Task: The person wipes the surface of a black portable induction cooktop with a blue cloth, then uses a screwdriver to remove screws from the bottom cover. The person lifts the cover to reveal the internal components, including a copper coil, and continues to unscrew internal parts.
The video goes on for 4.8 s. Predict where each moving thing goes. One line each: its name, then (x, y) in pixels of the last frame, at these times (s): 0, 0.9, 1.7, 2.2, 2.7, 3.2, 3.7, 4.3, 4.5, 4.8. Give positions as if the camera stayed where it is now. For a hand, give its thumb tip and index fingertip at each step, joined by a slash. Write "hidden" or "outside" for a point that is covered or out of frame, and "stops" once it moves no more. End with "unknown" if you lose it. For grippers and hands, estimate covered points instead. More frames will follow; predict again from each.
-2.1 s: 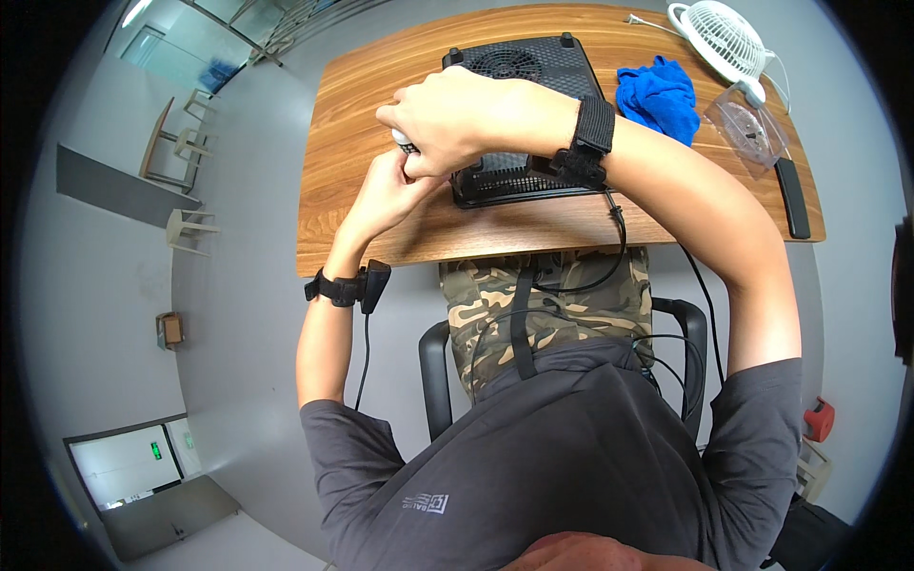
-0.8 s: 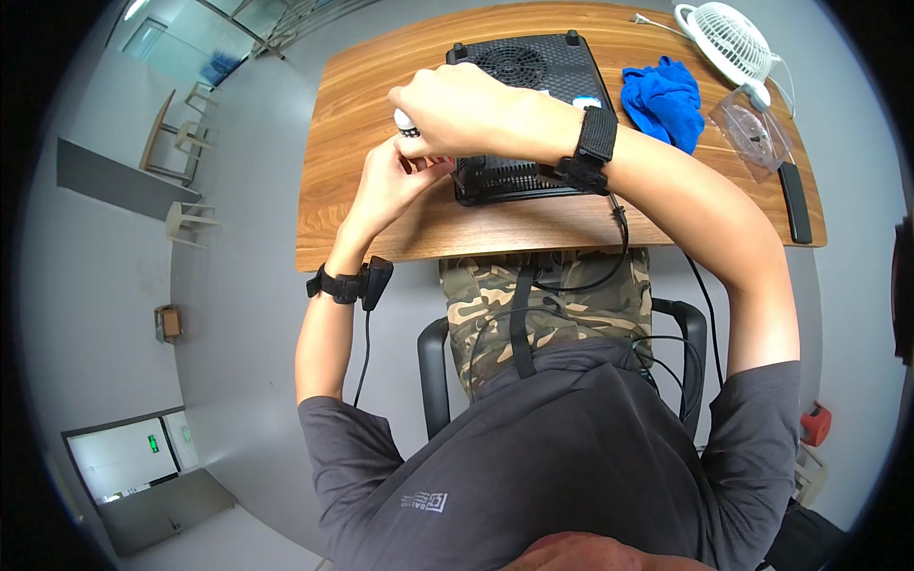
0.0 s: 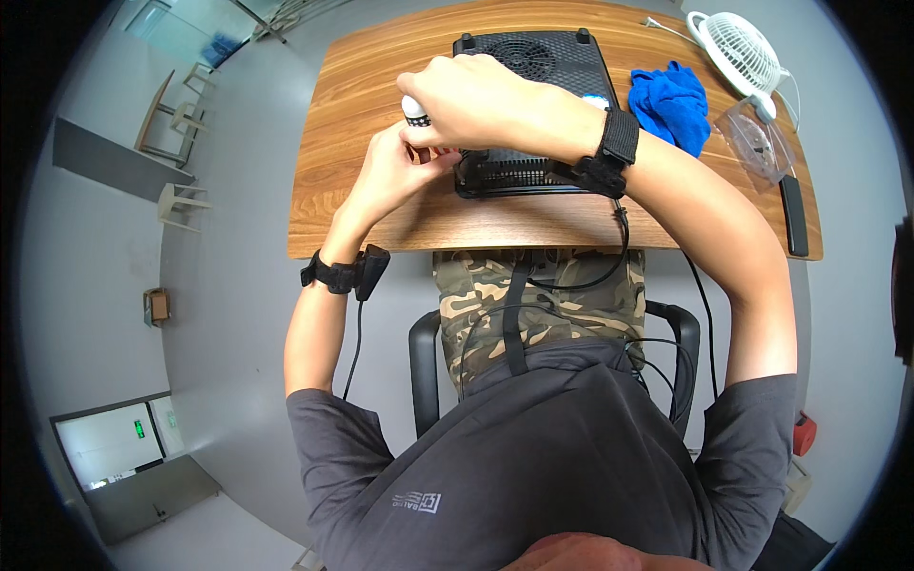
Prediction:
red and black screwdriver with white cap: (420, 126) (422, 125) (423, 125) (422, 131) (417, 124) (427, 112) (434, 108) (441, 98) (448, 95) (451, 88)
left hand: (450, 157)/(447, 150) (452, 157)/(448, 148) (454, 161)/(440, 151) (460, 167)/(445, 149) (453, 161)/(432, 150) (457, 191)/(451, 180) (458, 185)/(454, 181) (455, 187)/(451, 188) (435, 174)/(431, 171) (393, 173)/(391, 169)
right hand: (413, 132)/(425, 99) (412, 131)/(428, 97) (412, 132)/(429, 100) (419, 146)/(428, 110) (407, 134)/(426, 101) (419, 113)/(438, 88) (424, 110)/(446, 87) (425, 104)/(450, 79) (430, 101)/(456, 75) (432, 95)/(461, 69)

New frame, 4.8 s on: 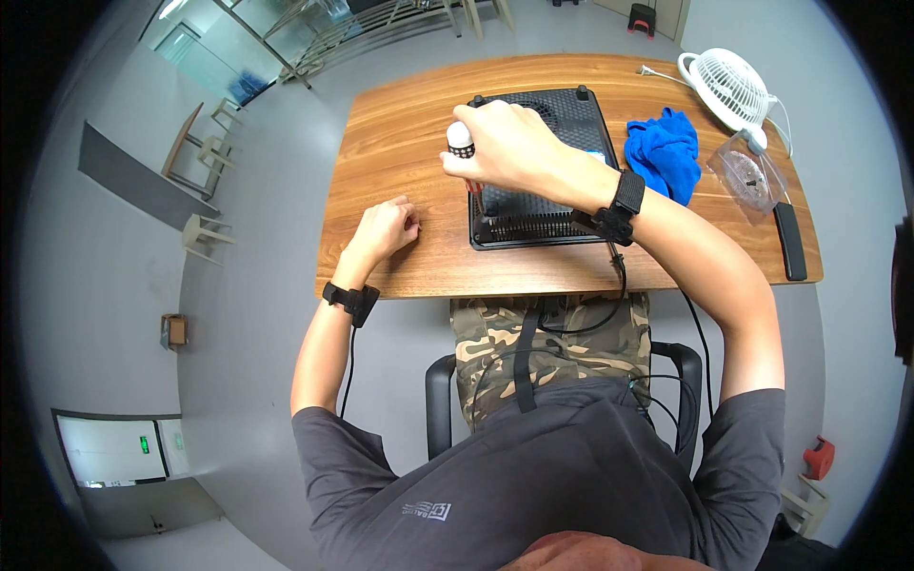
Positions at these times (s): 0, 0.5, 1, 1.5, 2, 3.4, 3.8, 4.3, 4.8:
red and black screwdriver with white cap: (463, 153) (530, 89) (630, 55) (612, 52) (602, 59) (598, 59) (596, 56) (604, 53) (597, 57)
left hand: (414, 226)/(411, 222) (432, 188)/(434, 175) (534, 150)/(531, 100) (524, 170)/(527, 113) (521, 177)/(527, 118) stops
right hand: (447, 159)/(471, 135) (516, 69)/(535, 64) (616, 33)/(640, 39) (600, 36)/(621, 40) (588, 52)/(607, 50) (584, 52)/(599, 50) (581, 49)/(599, 50) (601, 52)/(603, 49) (597, 60)/(597, 53)

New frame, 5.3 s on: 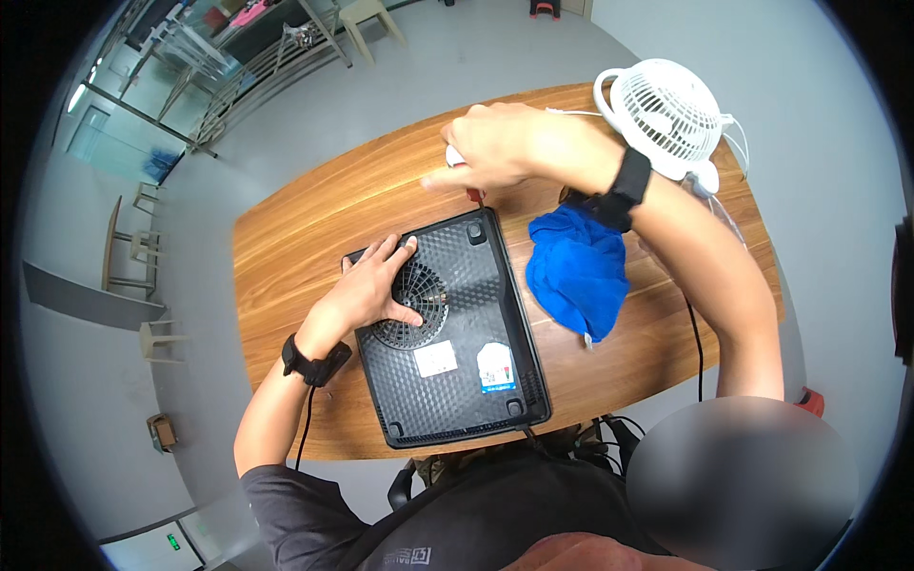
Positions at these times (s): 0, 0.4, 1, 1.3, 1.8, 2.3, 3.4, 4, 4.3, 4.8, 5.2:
red and black screwdriver with white cap: (467, 174) (476, 171) (480, 185) (479, 173) (475, 156) (486, 141) (465, 152) (482, 165) (472, 156) stops
left hand: (418, 329)/(414, 240) (421, 322)/(416, 235) (457, 231)/(444, 188) (483, 171)/(478, 168) (500, 169)/(491, 161) (502, 169)/(485, 152) (499, 175)/(488, 162) (496, 196)/(494, 176) (490, 189)/(481, 185) stops
right hand: (447, 185)/(481, 172) (470, 169)/(463, 154) (461, 161)/(459, 143) (442, 157)/(464, 128) (466, 140)/(477, 117) (463, 137)/(488, 119) (458, 157)/(470, 133) (465, 174)/(476, 143) (458, 164)/(481, 136) (455, 166)/(476, 137) (457, 172)/(477, 138)

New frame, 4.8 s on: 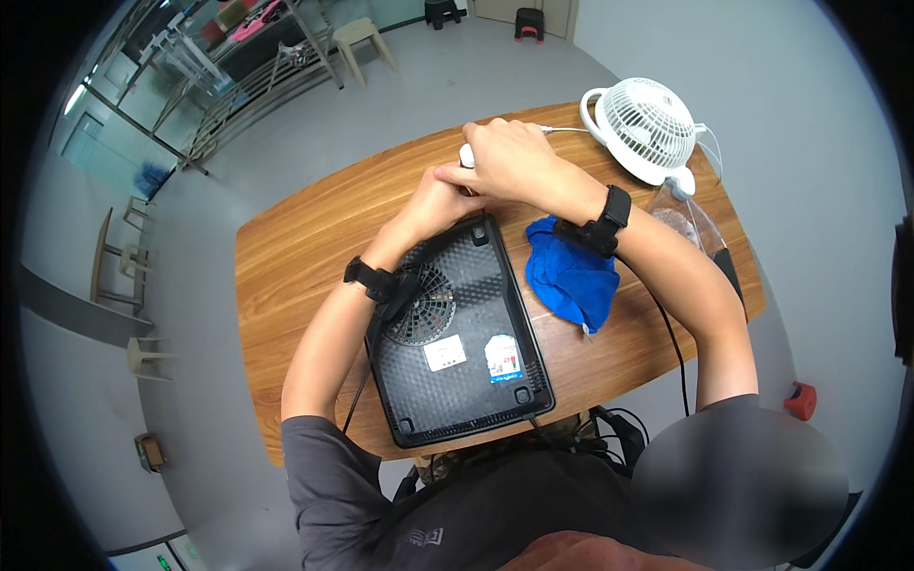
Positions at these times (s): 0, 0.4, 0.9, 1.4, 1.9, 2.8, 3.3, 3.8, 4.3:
red and black screwdriver with white cap: (468, 167) (472, 170) (473, 167) (471, 168) (471, 170) (471, 164) (463, 170) (464, 165) (443, 162)
left hand: (489, 202)/(480, 188) (489, 201)/(478, 193) (491, 204)/(483, 193) (489, 196)/(476, 181) (489, 195)/(478, 181) (485, 195)/(474, 178) (477, 199)/(462, 187) (478, 191)/(464, 175) (457, 235)/(449, 224)
right hand: (461, 172)/(478, 148) (464, 178)/(479, 149) (469, 174)/(479, 142) (466, 172)/(483, 147) (468, 175)/(480, 147) (460, 173)/(482, 142) (463, 179)/(476, 157) (460, 173)/(473, 153) (434, 170)/(452, 147)

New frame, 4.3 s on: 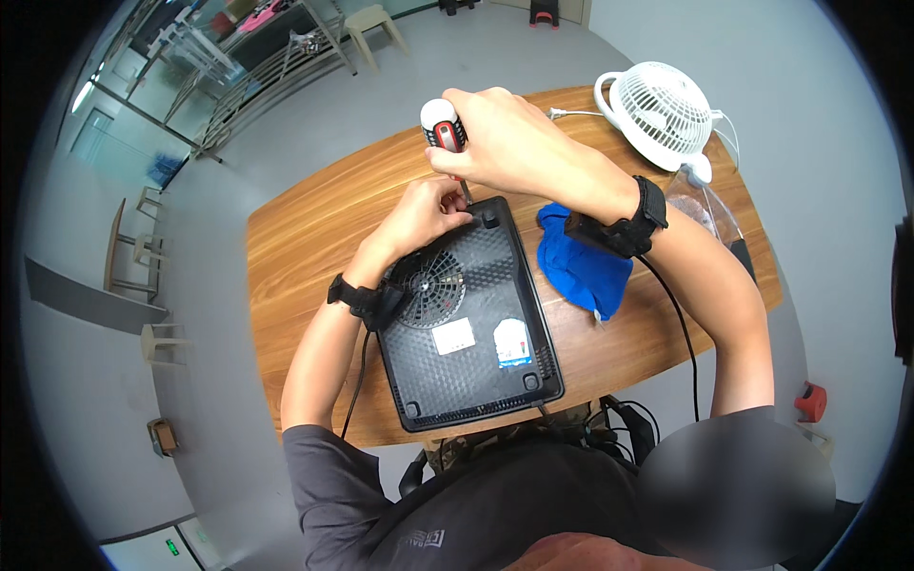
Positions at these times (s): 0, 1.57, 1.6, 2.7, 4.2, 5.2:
red and black screwdriver with white cap: (450, 143) (354, 247) (353, 244) (340, 205) (341, 215) (343, 217)
left hand: (468, 217)/(460, 207) (326, 351)/(324, 342) (323, 347)/(321, 337) (345, 229)/(342, 222) (353, 240)/(348, 229) (359, 238)/(351, 230)
right hand: (441, 150)/(460, 128) (339, 254)/(356, 226) (337, 251)/(355, 224) (325, 221)/(341, 199) (324, 240)/(341, 209) (318, 238)/(336, 207)

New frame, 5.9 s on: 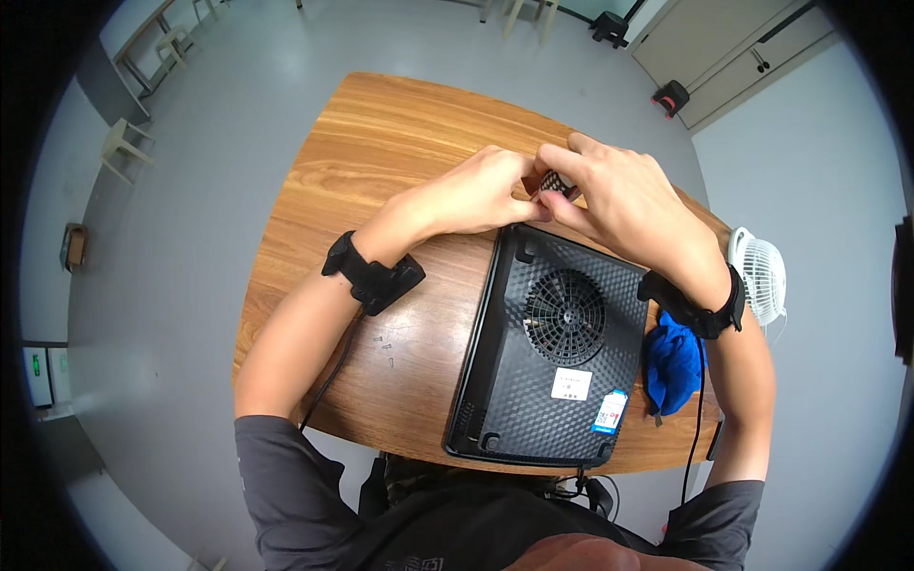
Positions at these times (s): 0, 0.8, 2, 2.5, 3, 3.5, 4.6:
right hand: (546, 197)/(556, 174) (560, 194)/(585, 162) (548, 182)/(570, 160) (543, 185)/(563, 151) (550, 177)/(576, 156) (534, 184)/(566, 164) (533, 184)/(563, 165)

